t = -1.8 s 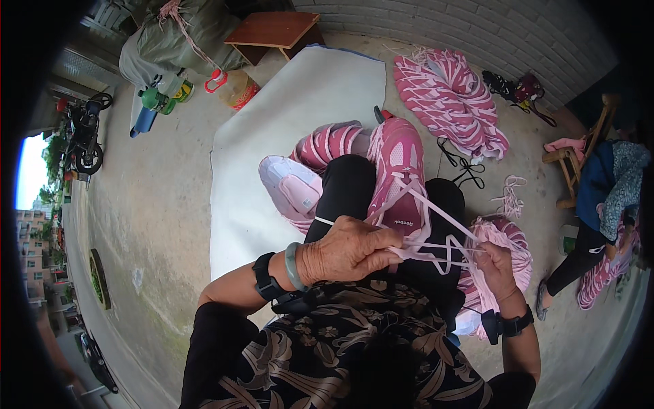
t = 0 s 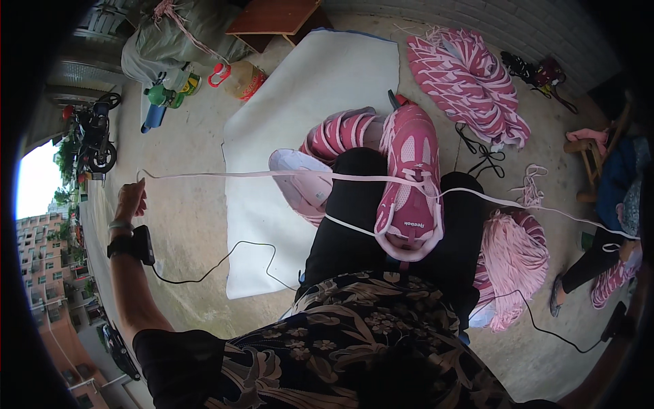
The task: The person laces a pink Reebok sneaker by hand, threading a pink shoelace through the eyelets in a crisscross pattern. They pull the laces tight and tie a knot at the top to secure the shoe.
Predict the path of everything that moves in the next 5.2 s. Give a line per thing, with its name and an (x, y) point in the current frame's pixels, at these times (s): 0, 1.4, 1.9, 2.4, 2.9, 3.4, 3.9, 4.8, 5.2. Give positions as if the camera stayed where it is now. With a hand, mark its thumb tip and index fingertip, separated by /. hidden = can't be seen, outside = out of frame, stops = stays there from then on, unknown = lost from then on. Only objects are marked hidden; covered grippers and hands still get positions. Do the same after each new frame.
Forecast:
pink shoelace: (414, 184) (408, 178) (407, 176) (399, 172) (400, 172) (401, 172) (402, 170) (396, 169) (403, 170)
left hand: (141, 179)/(142, 198) (377, 175)/(382, 176) (382, 168)/(380, 172) (392, 168)/(388, 171) (391, 170)/(387, 165) (398, 176)/(389, 169) (398, 169)/(386, 163) (391, 188)/(395, 179) (393, 190)/(395, 174)
right hand: (639, 250)/(636, 248) (434, 177)/(436, 171) (435, 182)/(441, 175) (414, 194)/(411, 177) (414, 194)/(412, 177) (415, 195)/(413, 178) (413, 194)/(414, 176) (403, 189)/(403, 183) (432, 202)/(431, 205)

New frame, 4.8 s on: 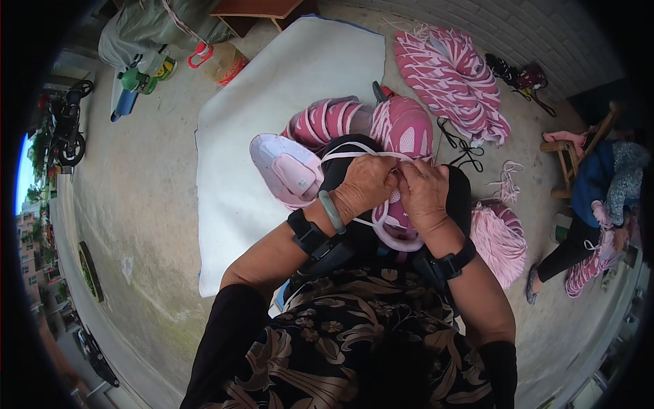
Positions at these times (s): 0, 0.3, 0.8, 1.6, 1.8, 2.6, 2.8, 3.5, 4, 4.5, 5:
pink shoelace: (396, 156) (404, 158) (405, 166) (402, 169) (406, 167) (422, 175) (425, 175) (397, 169) (414, 169) (413, 171) (413, 175)
left hand: (390, 175)/(393, 166) (392, 177)/(394, 161) (386, 164)/(384, 149) (361, 163)/(370, 142) (382, 164)/(392, 151) (413, 175)/(415, 162) (417, 175)/(419, 163) (207, 215)/(204, 211) (393, 180)/(387, 171) (387, 180)/(385, 176) (282, 204)/(291, 199)
right hand: (403, 177)/(403, 171) (432, 191)/(432, 194) (493, 261)/(498, 259) (504, 237)/(503, 241) (488, 242)/(489, 244) (431, 184)/(422, 167) (428, 187)/(430, 162) (421, 162)/(429, 145) (462, 166)/(458, 157) (439, 173)/(439, 180) (437, 161)/(429, 163)

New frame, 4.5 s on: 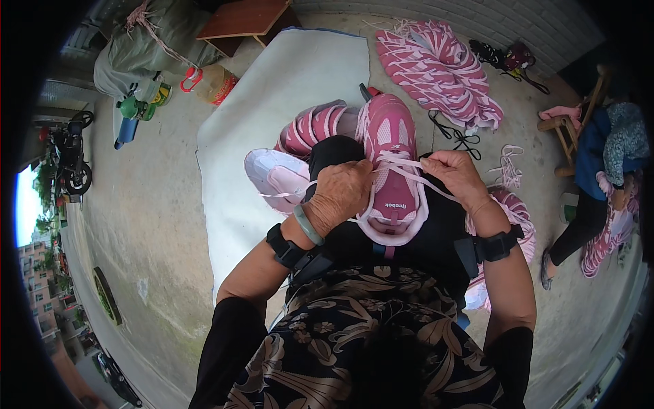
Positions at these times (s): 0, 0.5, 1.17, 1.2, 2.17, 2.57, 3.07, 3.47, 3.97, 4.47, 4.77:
left hand: (371, 175)/(368, 172) (270, 210)/(277, 204) (170, 207)/(169, 203) (161, 207)/(161, 203) (355, 187)/(352, 202) (358, 146)/(358, 157) (353, 166)/(360, 164) (355, 167)/(357, 170) (372, 166)/(368, 171) (381, 170)/(382, 163) (388, 170)/(376, 155)
right hand: (423, 162)/(425, 170) (419, 151)/(411, 153) (542, 207)/(540, 199) (554, 208)/(553, 201) (430, 184)/(425, 185) (423, 160)/(420, 155) (416, 166)/(421, 165) (409, 166)/(418, 162) (416, 181)/(424, 167) (423, 181)/(430, 169) (425, 177)/(433, 169)

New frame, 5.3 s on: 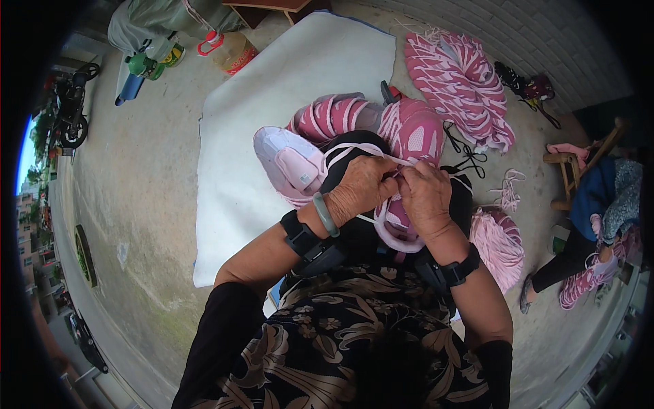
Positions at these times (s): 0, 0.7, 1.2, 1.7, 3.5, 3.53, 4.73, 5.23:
pink shoelace: (403, 162) (398, 157) (414, 168) (430, 176) (416, 172) (415, 172) (409, 172) (407, 169)
left hand: (393, 182)/(398, 169) (380, 168)/(391, 158) (400, 184)/(398, 165) (426, 178)/(422, 174) (134, 164)/(138, 167) (137, 167)/(141, 170) (221, 143)/(232, 148) (388, 142)/(384, 151)
right hand: (404, 180)/(406, 176) (391, 173)/(392, 170) (496, 273)/(496, 274) (424, 200)/(438, 168) (489, 228)/(482, 225) (486, 217)/(478, 214) (442, 194)/(445, 195) (461, 216)/(462, 210)

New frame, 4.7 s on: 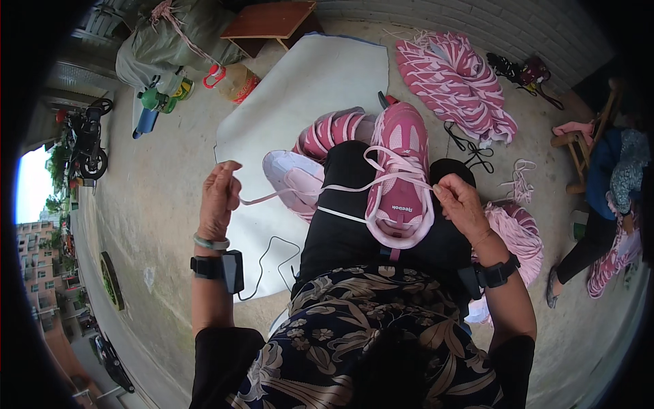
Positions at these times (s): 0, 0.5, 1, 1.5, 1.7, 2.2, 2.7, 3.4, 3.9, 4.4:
left hand: (228, 166)/(238, 169) (376, 147)/(375, 157) (351, 167)/(351, 168) (351, 167)/(351, 171) (247, 155)/(251, 159) (112, 162)/(117, 154) (159, 145)/(155, 146) (362, 170)/(357, 192) (361, 185)/(358, 204) (361, 177)/(353, 190)
right hand: (436, 189)/(440, 191) (457, 209)/(457, 202) (478, 206)/(479, 200) (567, 258)/(568, 250) (605, 271)/(609, 260) (612, 242)/(611, 242) (450, 221)/(447, 226) (433, 144)/(427, 142) (431, 179)/(428, 176) (427, 180)/(434, 179)

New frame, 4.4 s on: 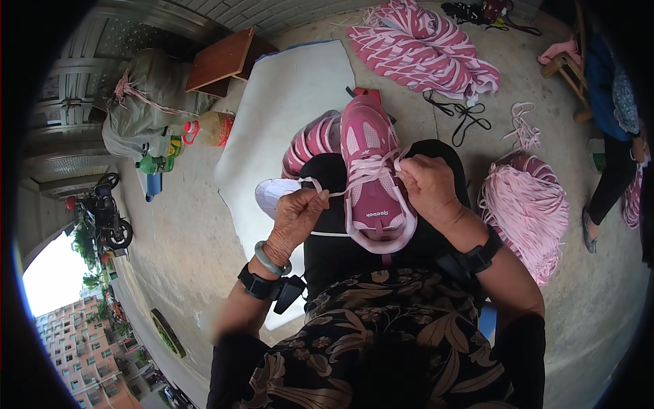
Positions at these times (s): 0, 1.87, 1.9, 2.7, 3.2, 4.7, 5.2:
pink Reebok sneaker: (374, 174) (366, 177) (366, 177) (357, 183) (365, 179) (370, 177) (363, 180)
left hand: (328, 194)/(327, 208) (367, 198)/(342, 181) (369, 203)/(346, 180) (368, 190)/(365, 171) (381, 201)/(381, 196) (373, 197)/(374, 189) (319, 168)/(319, 163)
right hand: (398, 173)/(404, 170) (380, 189)/(374, 182) (377, 189)/(372, 183) (401, 197)/(397, 196) (400, 207)/(403, 198) (391, 191)/(384, 180) (438, 187)/(434, 182)

